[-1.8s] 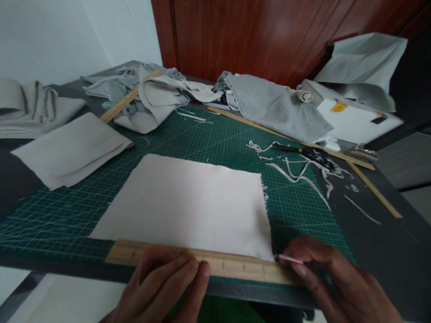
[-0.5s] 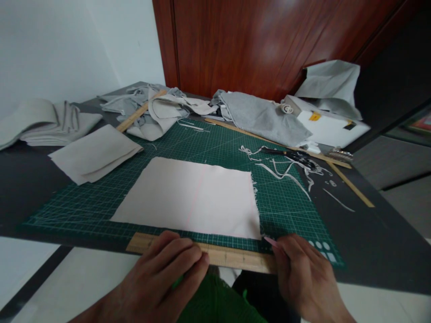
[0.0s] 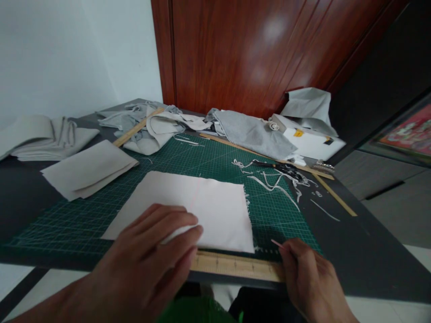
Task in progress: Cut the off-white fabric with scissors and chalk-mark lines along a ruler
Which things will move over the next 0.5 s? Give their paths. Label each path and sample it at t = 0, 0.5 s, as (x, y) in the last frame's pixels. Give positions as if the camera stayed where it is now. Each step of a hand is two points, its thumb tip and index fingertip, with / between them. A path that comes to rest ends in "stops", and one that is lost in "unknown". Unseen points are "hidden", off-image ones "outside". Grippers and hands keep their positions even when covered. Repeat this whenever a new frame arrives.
short wooden ruler: (219, 264) (261, 215)
pink tailor's chalk: (277, 243) (314, 211)
left hand: (185, 244)/(203, 239) (179, 191)/(191, 189)
right hand: (282, 251)/(281, 252) (312, 217)/(314, 219)

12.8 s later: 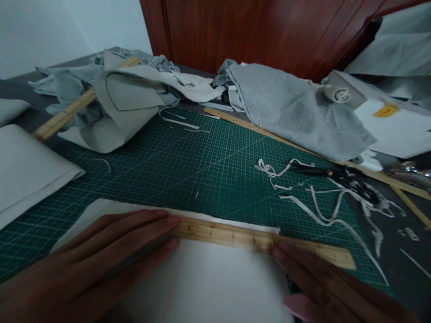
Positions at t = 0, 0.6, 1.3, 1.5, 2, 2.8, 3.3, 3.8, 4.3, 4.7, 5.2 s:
short wooden ruler: hidden hidden (244, 237) (242, 236) (238, 236) (227, 234) (223, 235) (217, 234) (228, 237) (230, 237) (219, 235)
pink tailor's chalk: hidden hidden (291, 290) (291, 289) (274, 236) (207, 215) (205, 215) (204, 215) (213, 217) (219, 218) (204, 213)

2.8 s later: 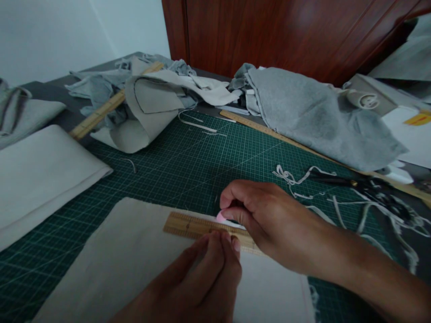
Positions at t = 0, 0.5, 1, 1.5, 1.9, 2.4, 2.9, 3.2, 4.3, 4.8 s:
short wooden ruler: (248, 240) (244, 240) (238, 238) (251, 243) (253, 243) (240, 240) (238, 239) (238, 239) (260, 243) (260, 244)
pink tailor's chalk: (222, 217) (220, 218) (219, 217) (228, 220) (234, 221) (219, 215) (216, 214) (218, 216) (270, 229) (292, 235)
left hand: (227, 301)/(238, 259) (225, 298)/(243, 258) (232, 290)/(241, 251) (238, 293)/(240, 255) (237, 295)/(238, 257) (241, 293)/(239, 254) (238, 295)/(237, 258) (239, 297)/(236, 262) (225, 285)/(240, 255) outside/(239, 255)
right hand: (227, 207)/(225, 220) (222, 212)/(222, 221) (228, 220)/(224, 230) (239, 216)/(237, 237) (243, 217)/(243, 239) (223, 216)/(227, 240) (221, 213)/(219, 232) (222, 216)/(220, 237) (298, 238)/(277, 248) (327, 244)/(303, 247)

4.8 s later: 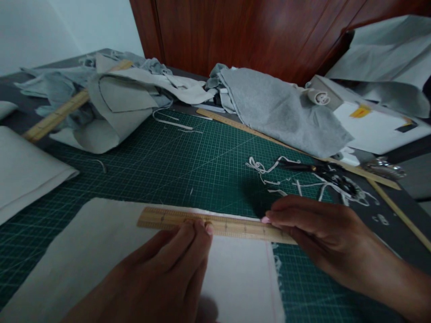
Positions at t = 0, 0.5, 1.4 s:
pink tailor's chalk: (265, 220) (277, 220) (251, 174)
left hand: (223, 302)/(212, 242) (233, 321)/(212, 242) unknown
right hand: (285, 220)/(265, 225) (293, 222)/(277, 231) (325, 174)/(327, 162)

